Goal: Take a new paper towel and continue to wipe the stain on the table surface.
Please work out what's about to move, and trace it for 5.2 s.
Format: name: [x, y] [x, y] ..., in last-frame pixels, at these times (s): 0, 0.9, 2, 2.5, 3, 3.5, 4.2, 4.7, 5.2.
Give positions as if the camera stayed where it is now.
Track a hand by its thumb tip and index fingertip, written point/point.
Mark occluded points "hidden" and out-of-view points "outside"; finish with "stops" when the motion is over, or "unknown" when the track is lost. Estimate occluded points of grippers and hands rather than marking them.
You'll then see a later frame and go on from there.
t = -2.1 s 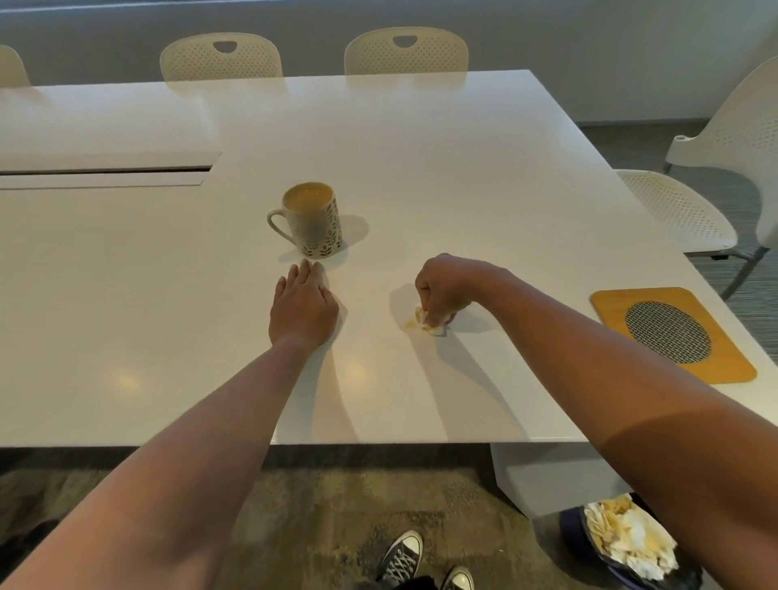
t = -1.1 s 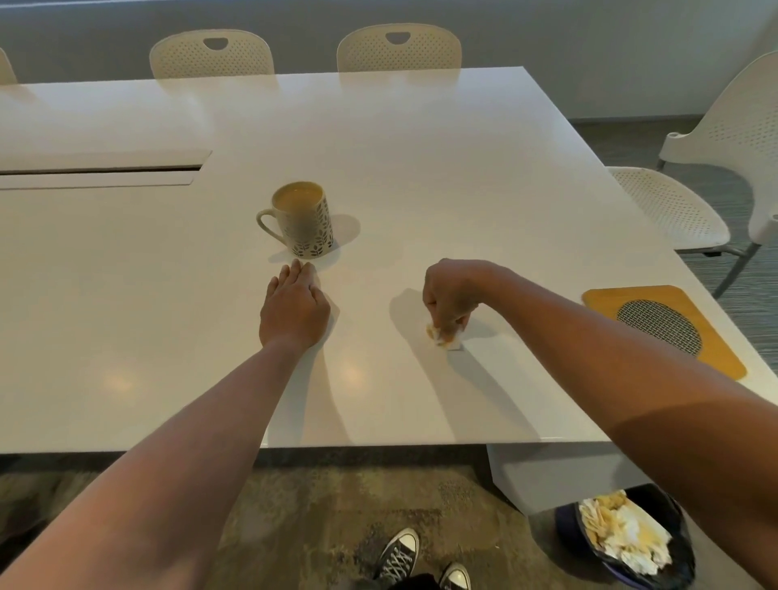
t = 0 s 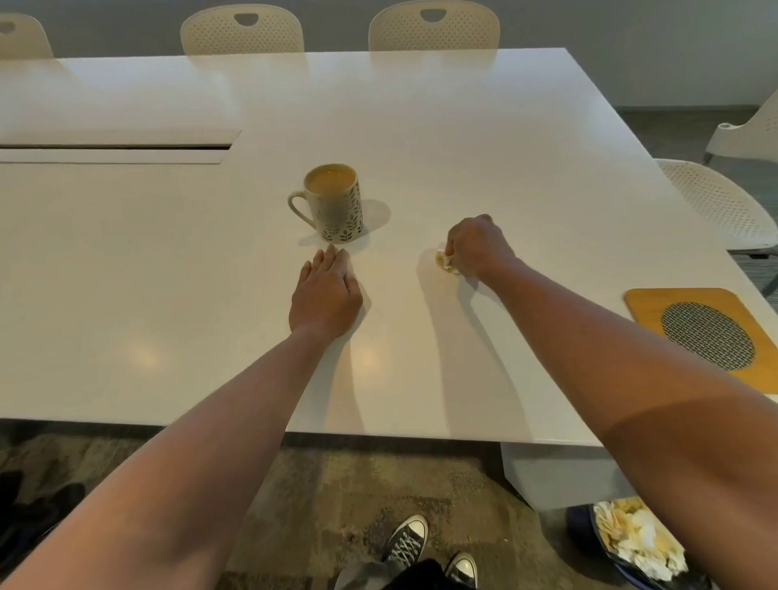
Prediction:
crumpled stained paper towel: [446, 262] [405, 279] [402, 255] [389, 302] [484, 273] [519, 326] [388, 312] [382, 265] [469, 271]
left hand: [343, 272]/[341, 247] [385, 276]/[378, 249] [349, 274]/[347, 249] stops
right hand: [452, 254]/[454, 246] [408, 274]/[408, 269] [410, 252]/[406, 252] [396, 299]/[386, 293] [491, 268]/[485, 266] [535, 323]/[522, 318] [392, 300]/[403, 306] [383, 263]/[390, 256] [465, 248]/[468, 255]

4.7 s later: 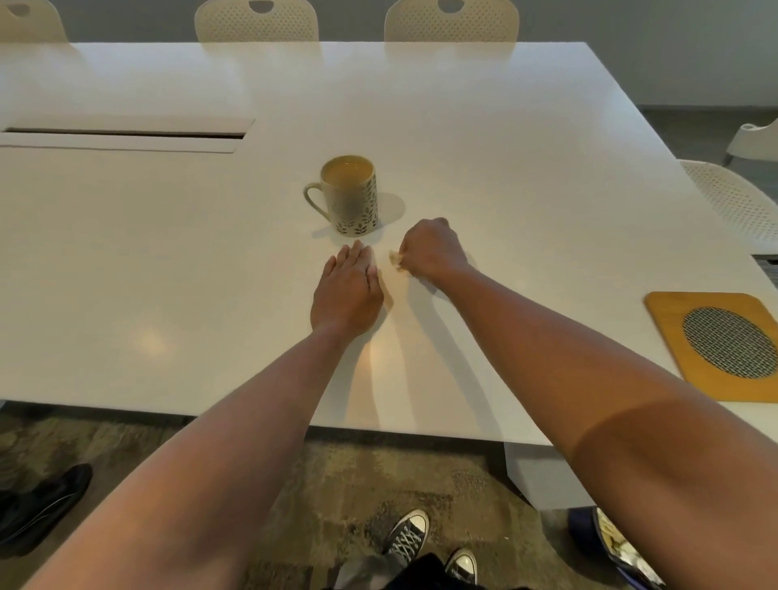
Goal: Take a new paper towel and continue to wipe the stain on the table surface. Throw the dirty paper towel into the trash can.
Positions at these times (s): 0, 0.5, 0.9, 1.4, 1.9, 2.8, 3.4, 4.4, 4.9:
crumpled stained paper towel: [397, 259] [487, 268] [424, 276] [379, 283] [429, 291] [458, 329] [423, 259] [549, 238] [620, 250]
left hand: [367, 265]/[363, 243] [365, 266]/[366, 243] [362, 261]/[360, 239] [355, 247]/[353, 226] [376, 268]/[367, 240] [367, 270]/[363, 243] [381, 260]/[382, 236] [524, 240]/[528, 239] [602, 255]/[597, 245]
right hand: [399, 258]/[405, 250] [483, 245]/[486, 251] [430, 263]/[431, 271] [382, 280]/[373, 276] [439, 292]/[433, 286] [458, 325]/[456, 324] [422, 262]/[426, 260] [548, 244]/[564, 233] [615, 260]/[635, 247]

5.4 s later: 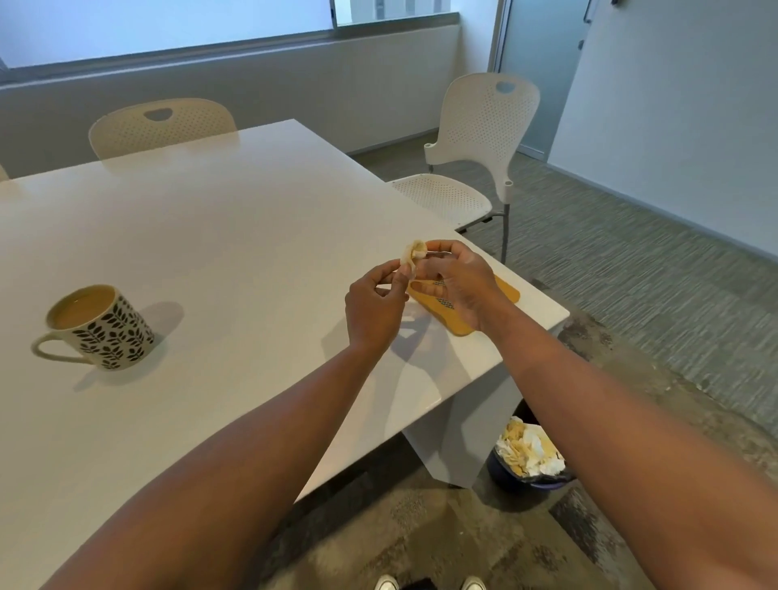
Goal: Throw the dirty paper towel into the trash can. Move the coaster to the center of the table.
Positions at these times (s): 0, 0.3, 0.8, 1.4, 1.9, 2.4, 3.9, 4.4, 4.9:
crumpled stained paper towel: [413, 255] [458, 249] [526, 249] [603, 255] [643, 301] [623, 339] hidden hidden hidden
left hand: [403, 263]/[398, 257] [445, 260]/[439, 255] [516, 260]/[508, 259] [589, 266]/[590, 268] [628, 310]/[630, 310] [609, 349]/[610, 349] [636, 275]/[621, 262] [617, 241]/[602, 224] [559, 234]/[536, 211]
right hand: [412, 266]/[420, 250] [452, 263]/[463, 247] [523, 261]/[530, 250] [597, 269]/[606, 262] [635, 313]/[644, 307] [620, 351]/[627, 347] [645, 276]/[651, 270] [627, 248]/[635, 232] [570, 238]/[583, 208]

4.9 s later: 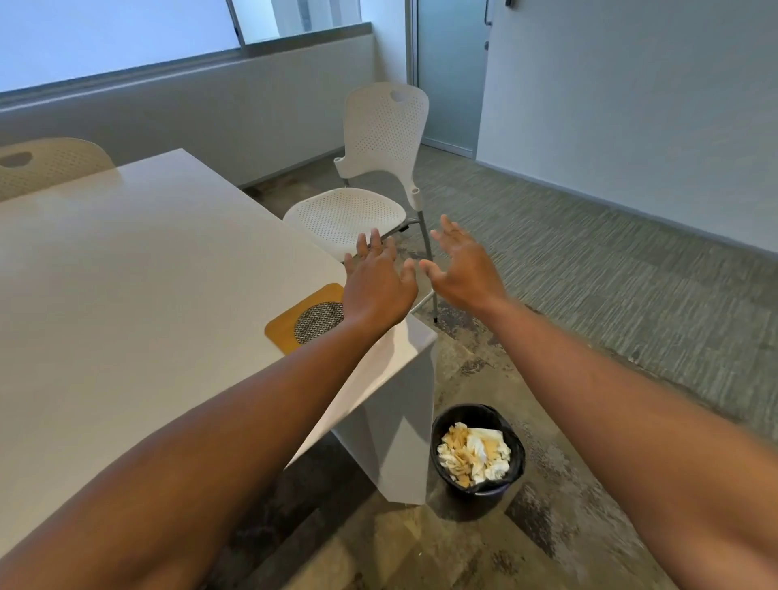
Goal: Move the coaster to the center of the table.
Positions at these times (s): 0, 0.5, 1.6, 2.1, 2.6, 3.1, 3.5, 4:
square wooden coaster with mesh center: [320, 324] [320, 324] [324, 327] [324, 325] [320, 322] [267, 329] [218, 354] [157, 390]
left hand: [408, 258]/[388, 233] [357, 273]/[314, 238] [324, 366]/[259, 326] [320, 364]/[260, 328] [307, 366]/[258, 329] [209, 345]/[207, 337] [156, 373]/[154, 366] [78, 413]/[82, 408]
right hand: [421, 259]/[434, 225] [367, 267]/[379, 228] [339, 312]/[356, 293] [344, 310]/[362, 288] [350, 296]/[348, 301] [306, 305]/[301, 308] [258, 327]/[257, 328] [209, 360]/[206, 363]

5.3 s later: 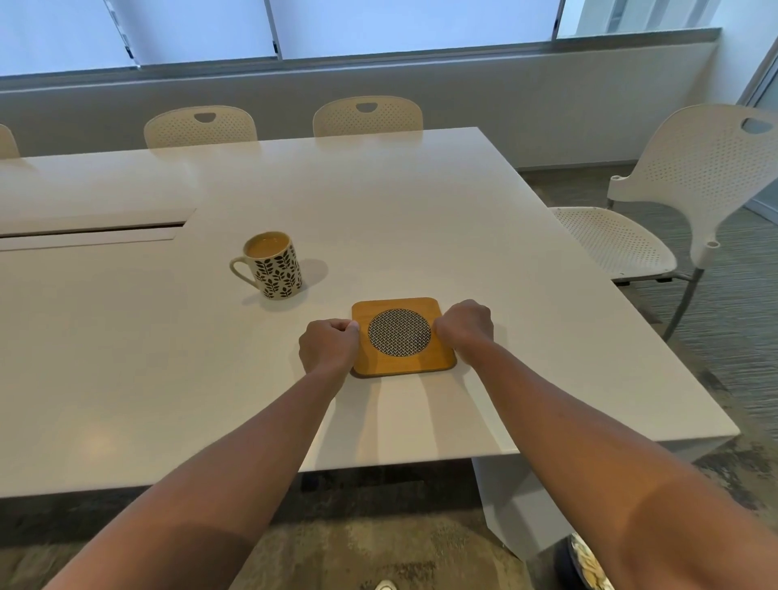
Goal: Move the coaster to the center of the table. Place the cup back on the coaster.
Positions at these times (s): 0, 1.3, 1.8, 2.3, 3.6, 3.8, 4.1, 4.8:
leaf-patterned mug: [274, 265] [274, 265] [274, 265] [274, 265] [274, 263] [273, 262] [278, 257] [314, 263]
left hand: [351, 320]/[354, 324] [293, 308]/[291, 302] [245, 296]/[244, 298] [220, 281]/[224, 286] [224, 256]/[247, 267] [225, 257]/[245, 266] [227, 251]/[244, 259] [260, 254]/[276, 263]
right hand: [446, 322]/[453, 320] [391, 294]/[404, 289] [325, 285]/[353, 260] [280, 288]/[312, 249] [253, 284]/[283, 250] [251, 283]/[282, 249] [258, 277]/[286, 241] [295, 283]/[323, 243]

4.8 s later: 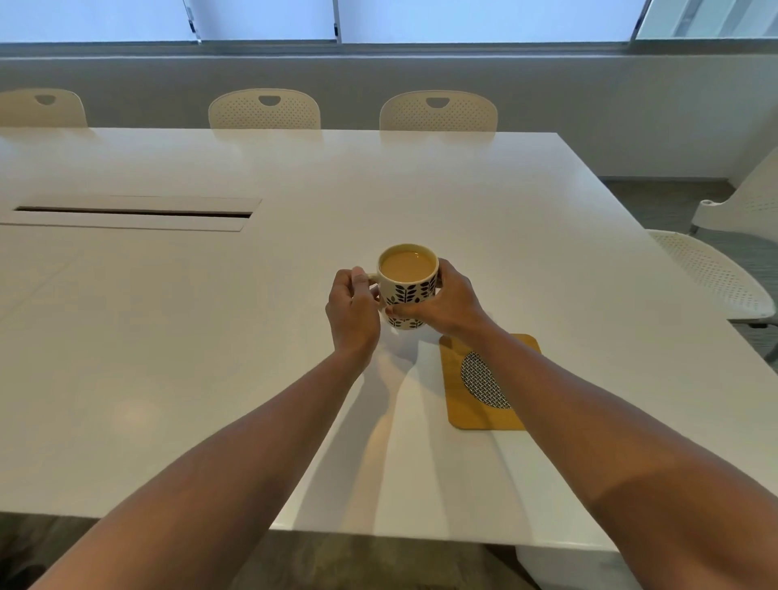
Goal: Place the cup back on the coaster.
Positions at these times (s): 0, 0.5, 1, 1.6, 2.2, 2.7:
leaf-patterned mug: [407, 285] [458, 309] [495, 332] [500, 347] [503, 352] [505, 353]
left hand: [352, 270]/[369, 281] [401, 290]/[419, 301] [436, 313]/[457, 326] [442, 326]/[461, 343] [446, 329]/[463, 346] [447, 327]/[461, 337]
right hand: [388, 306]/[417, 261] [439, 334]/[466, 284] [476, 359]/[504, 304] [482, 377]/[508, 319] [483, 381]/[510, 325] [491, 386]/[512, 326]

